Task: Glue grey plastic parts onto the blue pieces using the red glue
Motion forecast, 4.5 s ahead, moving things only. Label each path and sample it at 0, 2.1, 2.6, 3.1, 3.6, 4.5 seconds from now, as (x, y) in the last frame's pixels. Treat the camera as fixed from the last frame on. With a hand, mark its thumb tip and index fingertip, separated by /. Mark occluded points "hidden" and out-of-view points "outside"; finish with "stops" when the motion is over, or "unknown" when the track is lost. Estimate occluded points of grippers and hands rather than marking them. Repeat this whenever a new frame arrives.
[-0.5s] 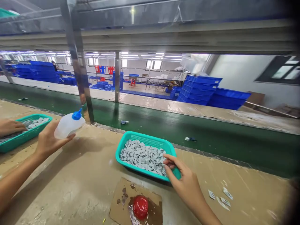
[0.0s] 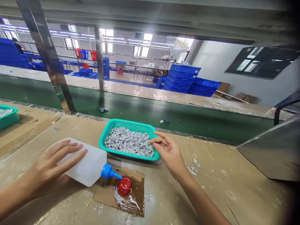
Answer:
white glue bottle with blue nozzle: (84, 164) hidden (45, 116) stops
small grey plastic part: hidden (160, 149) (161, 151) (132, 176) (128, 178) (136, 176)
dark blue plastic piece: (165, 121) (165, 121) (131, 113) (120, 106) (113, 135) (119, 152)
right hand: (154, 143)/(153, 133) (161, 151)/(158, 148) (160, 151)/(159, 151) (138, 178)/(131, 177) (133, 180)/(129, 182) (141, 178)/(136, 177)

